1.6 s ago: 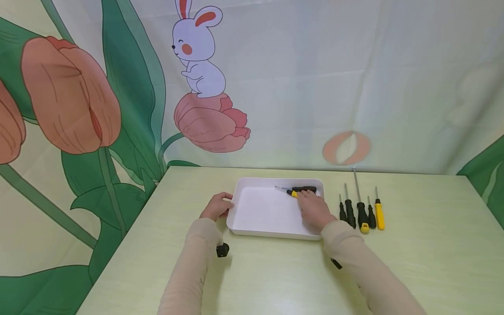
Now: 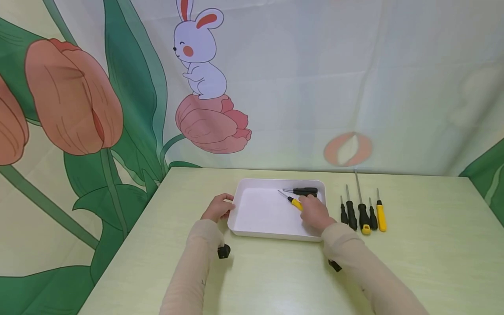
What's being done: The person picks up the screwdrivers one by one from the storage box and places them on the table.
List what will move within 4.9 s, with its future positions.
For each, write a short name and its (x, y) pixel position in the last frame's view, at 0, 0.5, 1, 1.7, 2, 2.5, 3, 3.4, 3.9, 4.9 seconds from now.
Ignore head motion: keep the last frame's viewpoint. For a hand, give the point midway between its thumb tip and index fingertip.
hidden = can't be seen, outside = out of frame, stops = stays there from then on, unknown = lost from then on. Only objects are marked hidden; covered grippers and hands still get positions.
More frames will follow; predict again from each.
yellow-handled screwdriver: (295, 202) (296, 204) (296, 205) (308, 202) (316, 198) (333, 195) (349, 194) (363, 193) (380, 197) (392, 209)
right hand: (290, 200) (291, 204) (288, 207) (297, 201) (304, 198) (319, 195) (333, 195) (344, 193) (360, 196) (371, 208)

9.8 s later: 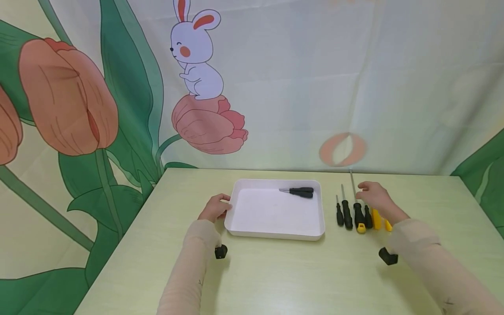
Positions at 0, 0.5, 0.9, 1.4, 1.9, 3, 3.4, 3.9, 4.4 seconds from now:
small black-handled screwdriver: (297, 192) (297, 192) (297, 192) (297, 192) (297, 192) (295, 193) (298, 200) (299, 205) (297, 208)
right hand: (339, 186) (321, 185) (308, 187) (295, 191) (290, 193) (287, 196) (289, 197) (291, 200) (289, 206)

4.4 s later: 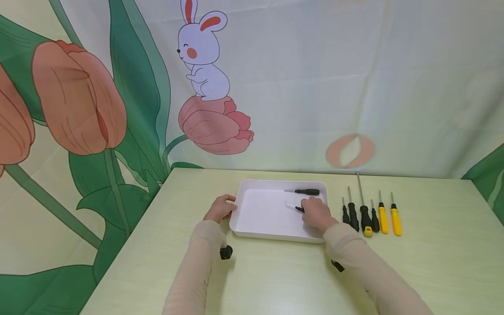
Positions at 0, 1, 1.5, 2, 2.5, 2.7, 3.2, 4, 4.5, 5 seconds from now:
small black-handled screwdriver: (302, 210) (302, 213) (307, 211) (317, 208) (331, 204) (338, 204) (352, 204) (378, 204) (392, 207) hidden
right hand: (294, 208) (291, 208) (296, 206) (304, 202) (316, 199) (322, 198) (334, 197) (356, 197) (368, 200) unknown

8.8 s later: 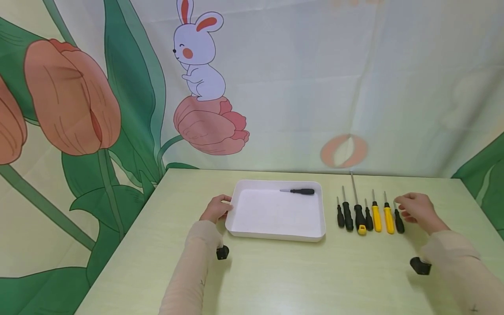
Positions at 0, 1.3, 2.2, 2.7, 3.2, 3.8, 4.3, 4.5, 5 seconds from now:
right hand: (375, 194) (337, 191) (310, 189) (294, 192) (287, 194) (284, 197) (285, 194) (285, 193) (289, 193)

